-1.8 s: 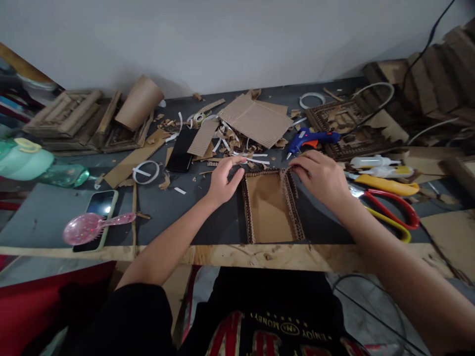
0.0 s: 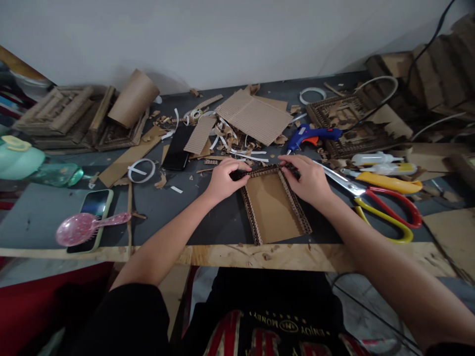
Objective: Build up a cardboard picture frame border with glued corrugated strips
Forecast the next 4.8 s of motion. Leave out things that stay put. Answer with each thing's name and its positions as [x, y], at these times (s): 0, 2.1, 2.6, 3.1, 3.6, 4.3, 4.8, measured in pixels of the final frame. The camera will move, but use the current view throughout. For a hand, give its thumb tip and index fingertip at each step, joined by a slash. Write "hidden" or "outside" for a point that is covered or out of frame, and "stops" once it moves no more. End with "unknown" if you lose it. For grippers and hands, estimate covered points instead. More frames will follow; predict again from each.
yellow and red handled scissors: [367, 199] [305, 176] [285, 178] [333, 187] [367, 193] [375, 196] [375, 196]
narrow corrugated cardboard strip: [263, 170] [238, 148] [242, 156] [238, 155] [257, 169] [269, 170] [266, 172]
left hand: [247, 175]/[250, 171] [237, 154]/[237, 159] [244, 158]/[244, 164] [238, 154]/[239, 159] [255, 167]/[255, 166] [275, 178]/[273, 165] [253, 171]/[253, 161]
right hand: [285, 168]/[276, 158] [292, 187]/[309, 192] [270, 183]/[296, 194] unknown

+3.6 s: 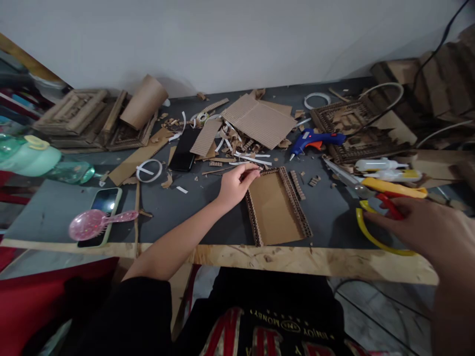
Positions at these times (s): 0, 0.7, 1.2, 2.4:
narrow corrugated cardboard strip: [260, 172] [273, 173] stops
left hand: [259, 170]/[259, 169] [278, 181]/[276, 169] [256, 174]/[256, 164] [255, 172]/[260, 174]
right hand: [363, 208]/[383, 215] [281, 178]/[275, 174] [291, 172]/[285, 172] [286, 175]/[282, 175]

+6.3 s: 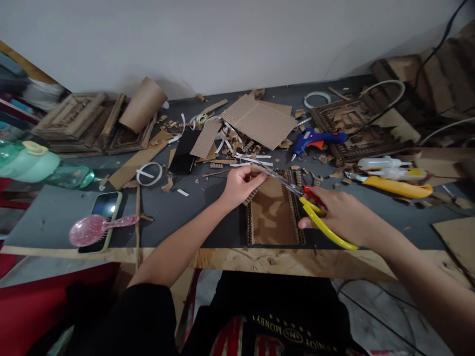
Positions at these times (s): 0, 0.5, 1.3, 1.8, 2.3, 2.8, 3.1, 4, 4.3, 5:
yellow and red handled scissors: [306, 201] [305, 199] [391, 214] stops
cardboard picture frame with corrugated border: [274, 209] [274, 209] [274, 209] [274, 209] [274, 211] [274, 212] [274, 212] [276, 211] [277, 211] [285, 203]
narrow corrugated cardboard strip: [260, 173] [260, 171] [242, 158] [244, 164] hidden hidden hidden hidden hidden [222, 187]
blue hot glue gun: [313, 139] [313, 139] [313, 139] [327, 124] [299, 147] [286, 158] [285, 158] [300, 158] [312, 153] [314, 150]
left hand: [270, 174]/[267, 176] [268, 172]/[266, 173] [249, 157]/[243, 148] [249, 168]/[249, 158] [244, 169]/[249, 156] [245, 169]/[251, 160] [247, 170]/[253, 162] [252, 172]/[258, 160] [260, 179]/[262, 162] [255, 180]/[263, 161]
right hand: [291, 217]/[310, 208] [294, 202]/[316, 208] [353, 169]/[370, 161] [322, 135]/[343, 123] [302, 155]/[308, 145] [294, 165]/[293, 152] [295, 164]/[291, 152] [306, 162]/[305, 149] [314, 159]/[319, 147] [324, 155]/[317, 140]

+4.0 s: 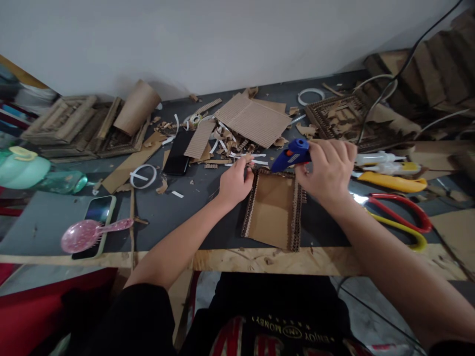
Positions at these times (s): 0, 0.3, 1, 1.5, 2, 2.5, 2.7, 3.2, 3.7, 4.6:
cardboard picture frame with corrugated border: [272, 210] [272, 209] [280, 202] stops
blue hot glue gun: [293, 155] [306, 149] [307, 146] [306, 146] [309, 143] [310, 145] [308, 144] [310, 143] [331, 129] [296, 153]
left hand: [247, 171]/[253, 159] [255, 177]/[257, 160] [250, 179]/[257, 160] [251, 178]/[258, 163] [250, 178]/[258, 162] [251, 178]/[258, 164] [250, 177]/[258, 163] [251, 177]/[259, 163] [250, 166]/[245, 155] [298, 145]/[292, 142]
right hand: [300, 160]/[299, 146] [309, 156]/[313, 143] [318, 151]/[311, 136] [323, 148]/[308, 135] [315, 151]/[317, 138] [321, 149]/[317, 139] [318, 150]/[315, 137] [319, 150]/[316, 139] [320, 145]/[331, 140] [303, 160]/[297, 142]

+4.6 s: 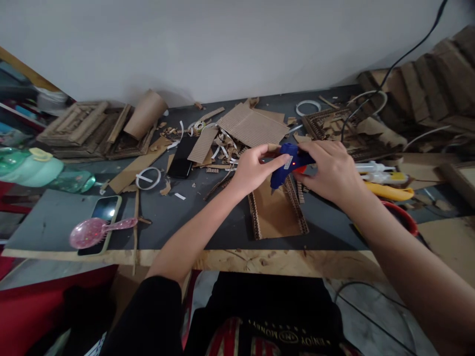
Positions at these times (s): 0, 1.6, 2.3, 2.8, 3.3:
blue hot glue gun: [289, 162] [287, 178] [262, 144] [268, 144] [265, 141]
long translucent glue stick: hidden hidden [324, 85] [294, 74] [297, 130]
left hand: [291, 155]/[287, 151] [283, 168]/[282, 168] [264, 134]/[254, 140] [265, 146]/[263, 139] [258, 143]/[260, 136]

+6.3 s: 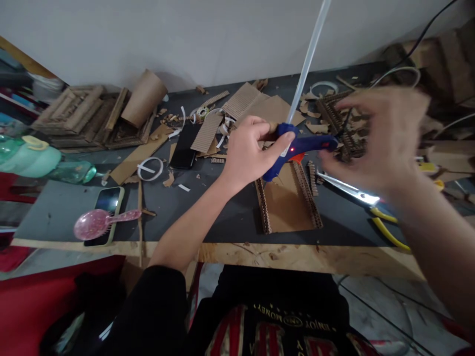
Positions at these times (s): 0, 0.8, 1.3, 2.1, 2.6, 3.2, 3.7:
narrow corrugated cardboard strip: hidden [220, 181] [220, 181] [220, 181] [220, 181] [220, 181] [244, 165]
blue hot glue gun: [291, 147] [323, 134] [325, 140] [322, 142] [317, 150] [340, 131] [334, 134]
long translucent glue stick: [310, 57] [407, 54] [404, 59] [405, 61] [413, 81] [392, 104] [387, 97]
left hand: [294, 134]/[281, 143] [270, 183]/[252, 160] [267, 185]/[256, 161] [266, 185]/[256, 162] [267, 184]/[257, 162] [268, 180]/[265, 166] [245, 164]/[245, 163]
right hand: [309, 156]/[321, 113] [325, 144]/[332, 134] [332, 145]/[326, 133] [331, 145]/[326, 137] [330, 145]/[317, 137] [334, 141]/[365, 121] [333, 136]/[359, 117]

